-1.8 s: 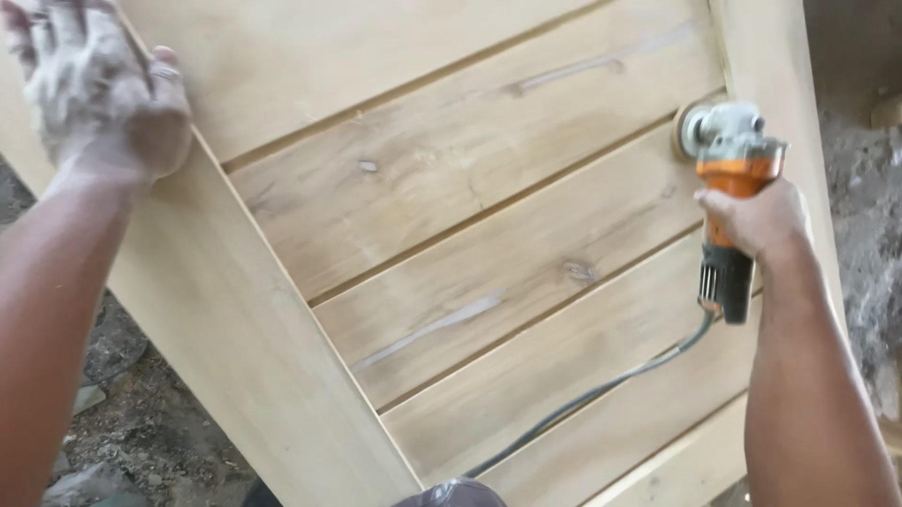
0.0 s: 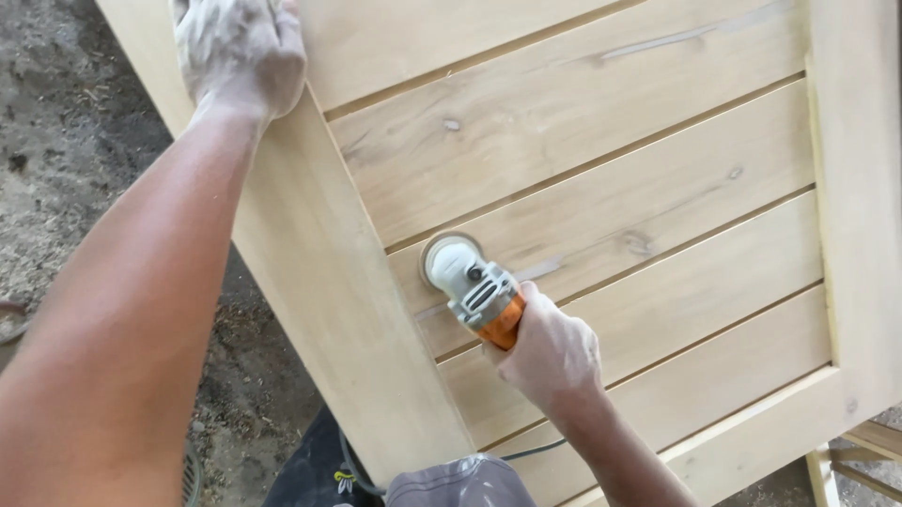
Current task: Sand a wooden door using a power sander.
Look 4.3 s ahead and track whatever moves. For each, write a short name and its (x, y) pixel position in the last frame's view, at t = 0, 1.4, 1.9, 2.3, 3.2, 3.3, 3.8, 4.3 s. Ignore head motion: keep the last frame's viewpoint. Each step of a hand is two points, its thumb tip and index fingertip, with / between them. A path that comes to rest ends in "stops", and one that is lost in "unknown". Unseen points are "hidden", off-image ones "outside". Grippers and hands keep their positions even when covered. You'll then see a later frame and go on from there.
orange and grey corded power sander: (488, 304) (826, 191) (661, 244) (558, 328) (505, 303) (507, 311) (528, 326) (572, 464)
left hand: outside/(269, 6) (316, 14)/outside (301, 5)/outside outside/(277, 11) unknown
right hand: (486, 341)/(513, 292) (788, 213)/(823, 216) (632, 278)/(666, 263) (554, 358)/(585, 316) (504, 338)/(530, 295) (505, 345)/(531, 305) (505, 365)/(557, 334) (533, 490)/(586, 465)

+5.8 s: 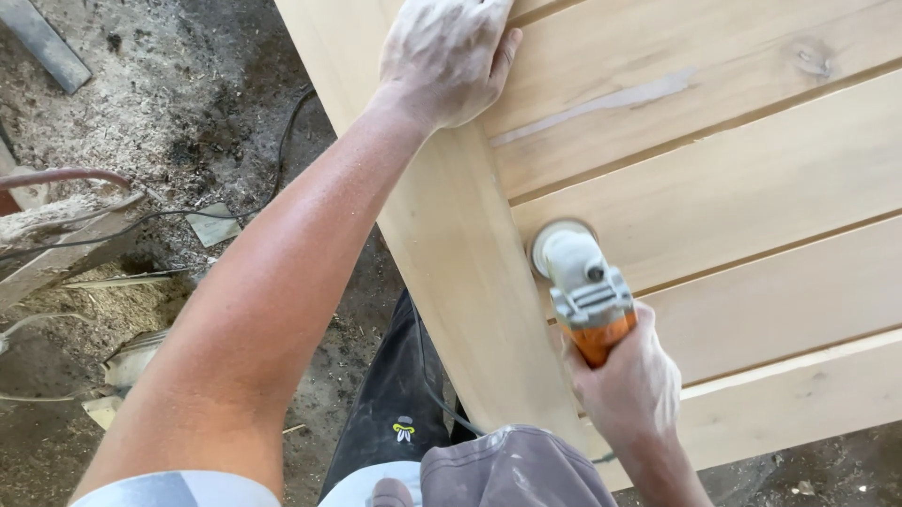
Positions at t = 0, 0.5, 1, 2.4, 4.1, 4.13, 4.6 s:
orange and grey corded power sander: (592, 306) (596, 333) (781, 299) (601, 347) (614, 318) (606, 322) (592, 284)
right hand: (567, 345)/(622, 314) (577, 371)/(627, 335) (718, 332)/(793, 312) (599, 384)/(636, 334) (601, 361)/(648, 321) (595, 364)/(641, 322) (573, 327)/(622, 288)

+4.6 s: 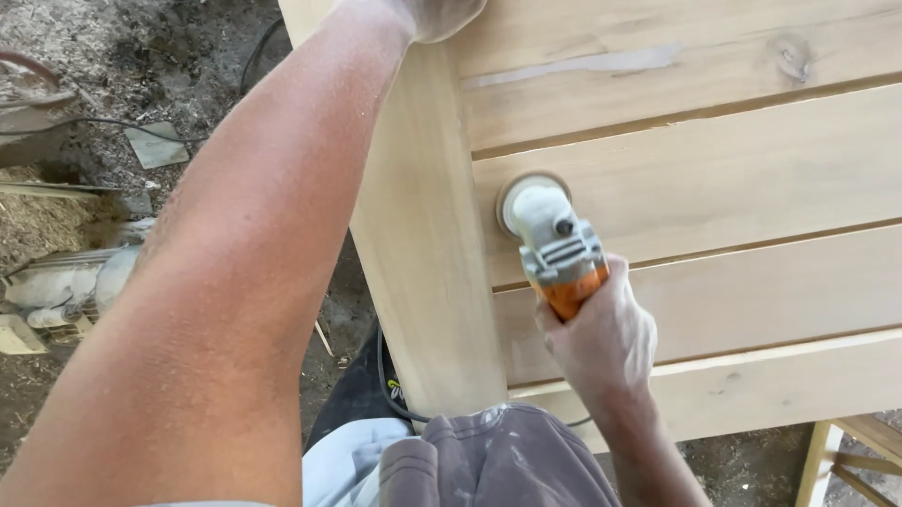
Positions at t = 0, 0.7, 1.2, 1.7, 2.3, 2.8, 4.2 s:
orange and grey corded power sander: (564, 262) (614, 223) (648, 219) (717, 209) (802, 208) (741, 200) (734, 205)
right hand: (539, 304)/(594, 269) (596, 260)/(650, 224) (630, 265)/(683, 226) (685, 254)/(744, 224) (754, 238)/(829, 214) (692, 237)/(761, 209) (695, 243)/(761, 216)

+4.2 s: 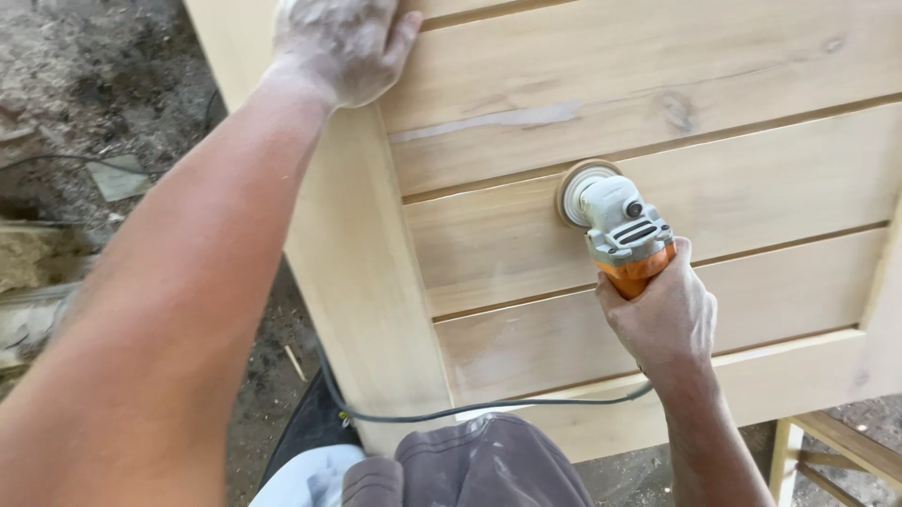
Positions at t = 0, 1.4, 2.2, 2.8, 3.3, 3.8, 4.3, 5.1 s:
orange and grey corded power sander: (631, 244) (838, 222) (839, 244) (664, 285) (802, 284) (847, 188) (569, 274) (801, 246)
left hand: (413, 16)/outside (351, 33)/outside (402, 23)/outside (416, 16)/outside (406, 19)/outside (412, 17)/outside (408, 23)/outside (373, 10)/outside
right hand: (600, 280)/(656, 253) (791, 239)/(846, 219) (796, 261)/(843, 244) (644, 315)/(693, 291) (755, 297)/(800, 290) (797, 211)/(847, 191) (568, 311)/(604, 278) (752, 262)/(793, 250)

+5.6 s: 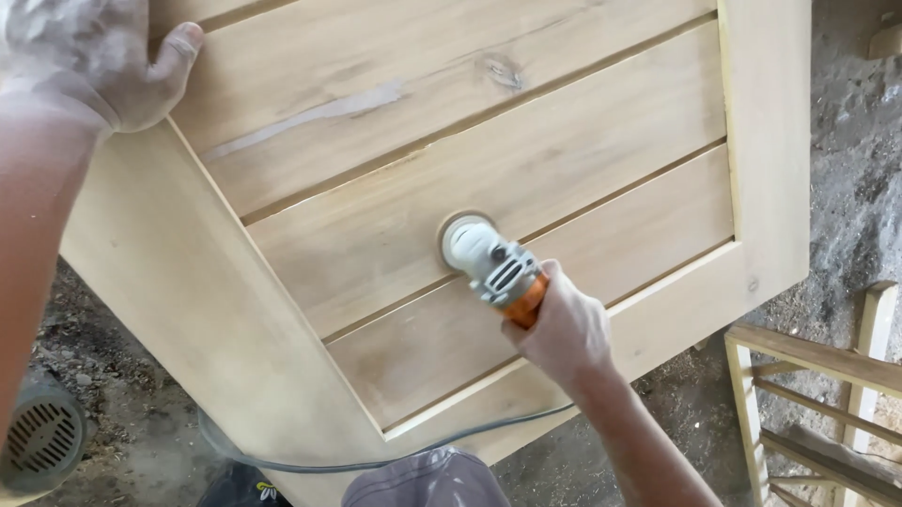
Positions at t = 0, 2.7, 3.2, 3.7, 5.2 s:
orange and grey corded power sander: (510, 279) (432, 387) (446, 428) (536, 374) (690, 335)
right hand: (511, 319)/(544, 276) (414, 425)/(459, 390) (436, 461)/(474, 418) (513, 412)/(559, 382) (693, 358)/(710, 327)

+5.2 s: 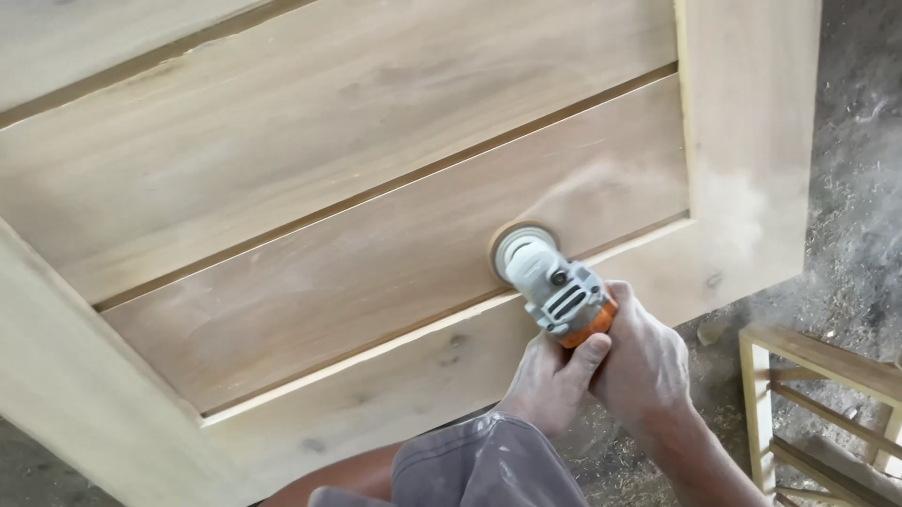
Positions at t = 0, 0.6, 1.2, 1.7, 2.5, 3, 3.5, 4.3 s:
orange and grey corded power sander: (568, 304) (692, 255) (466, 316) (299, 341) (372, 302) (301, 333) (261, 286) (426, 311)
left hand: (601, 330)/(596, 319) (727, 280)/(675, 286) (460, 356)/(467, 352) (288, 373)/(335, 358) (339, 345)/(389, 331) (270, 368)/(337, 339) (242, 325)/(311, 309) (432, 345)/(467, 317)
right hand: (574, 337)/(604, 297) (659, 290)/(710, 254) (465, 352)/(508, 317) (310, 380)/(339, 335) (374, 343)/(410, 300) (322, 361)/(343, 315) (274, 332)/(302, 282) (440, 344)/(469, 300)

